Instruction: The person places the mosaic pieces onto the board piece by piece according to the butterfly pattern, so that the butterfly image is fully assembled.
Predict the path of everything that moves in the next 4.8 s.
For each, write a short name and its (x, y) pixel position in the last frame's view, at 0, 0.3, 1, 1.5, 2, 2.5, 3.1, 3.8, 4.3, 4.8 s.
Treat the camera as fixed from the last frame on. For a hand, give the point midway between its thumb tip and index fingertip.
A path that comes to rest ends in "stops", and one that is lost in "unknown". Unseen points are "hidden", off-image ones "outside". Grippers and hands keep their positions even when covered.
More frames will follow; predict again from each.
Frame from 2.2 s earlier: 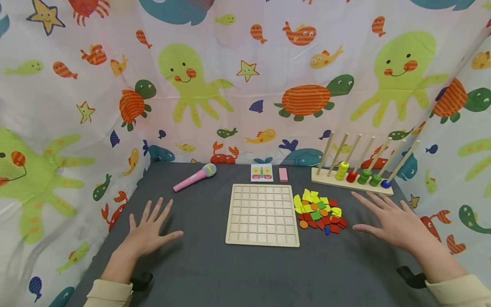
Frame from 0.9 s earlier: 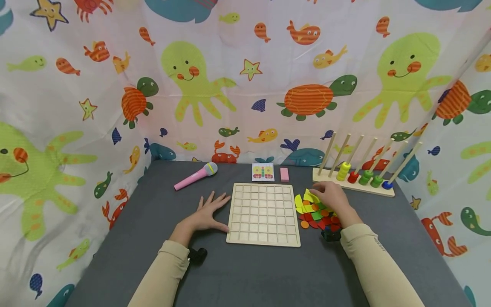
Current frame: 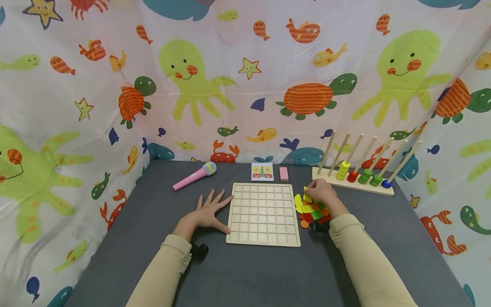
yellow mosaic tile: (306, 189) (301, 181) (271, 180) (255, 185) (242, 193) (239, 195) stops
right hand: (308, 191) (303, 183) (274, 179) (258, 183) (245, 189) (241, 191) (241, 189) (258, 183) (278, 183) (295, 187)

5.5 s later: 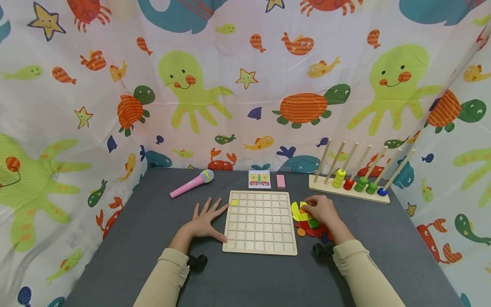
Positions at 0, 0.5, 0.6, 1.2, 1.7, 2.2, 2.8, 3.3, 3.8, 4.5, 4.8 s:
yellow square mosaic tile: (304, 205) (305, 204) (305, 204) (304, 205) (298, 197) (272, 192) (250, 195) (244, 201) stops
right hand: (305, 203) (306, 201) (308, 199) (306, 204) (299, 198) (275, 191) (253, 193) (246, 197) (245, 198) (264, 193) (274, 193)

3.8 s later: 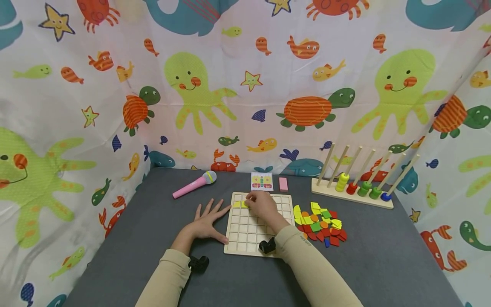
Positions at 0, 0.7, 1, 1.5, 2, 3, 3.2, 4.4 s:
yellow quarter-circle mosaic tile: (297, 209) (297, 209) (297, 209) (297, 209) (297, 209) (294, 201) (290, 197) (255, 203)
right hand: (248, 200) (266, 196) (276, 195) (291, 200) (298, 206) (293, 199) (289, 197) (257, 198)

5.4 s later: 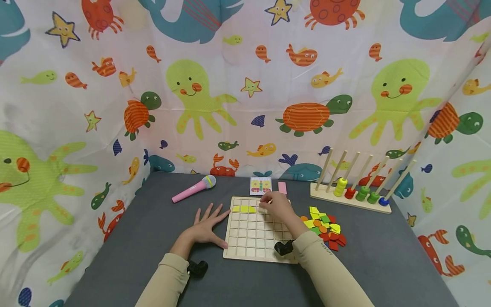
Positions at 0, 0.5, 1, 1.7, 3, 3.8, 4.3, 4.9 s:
orange round mosaic tile: (304, 218) (304, 218) (304, 218) (304, 218) (304, 218) (305, 218) (298, 203) (272, 203)
right hand: (261, 203) (279, 204) (295, 214) (301, 219) (307, 217) (307, 219) (299, 202) (275, 202)

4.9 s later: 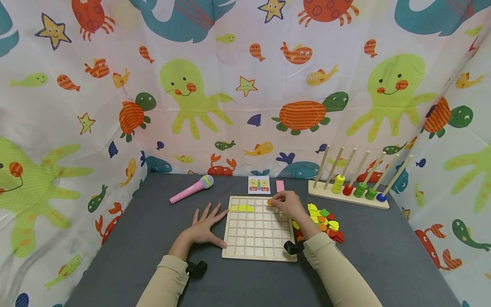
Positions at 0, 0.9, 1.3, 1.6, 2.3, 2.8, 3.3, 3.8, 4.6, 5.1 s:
orange round mosaic tile: (270, 202) (258, 208) stops
yellow quarter-circle mosaic tile: (312, 207) (312, 207) (312, 207) (312, 207) (313, 207) (313, 207) (300, 200) (270, 207) stops
right hand: (273, 200) (260, 206) (266, 204) (276, 203) (299, 211) (313, 207) (300, 200) (272, 203) (273, 203) (304, 206)

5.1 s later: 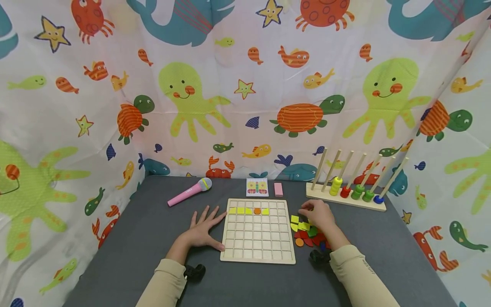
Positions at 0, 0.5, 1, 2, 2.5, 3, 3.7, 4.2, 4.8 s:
yellow square mosaic tile: (313, 215) (313, 214) (309, 213) (273, 209) stops
yellow mosaic tile: (308, 209) (308, 209) (308, 209) (308, 209) (308, 209) (308, 209) (308, 209) (307, 208) (292, 204)
right hand: (302, 208) (312, 213) (309, 210) (275, 207) (274, 209) (282, 203) (307, 205) (308, 209) (293, 205)

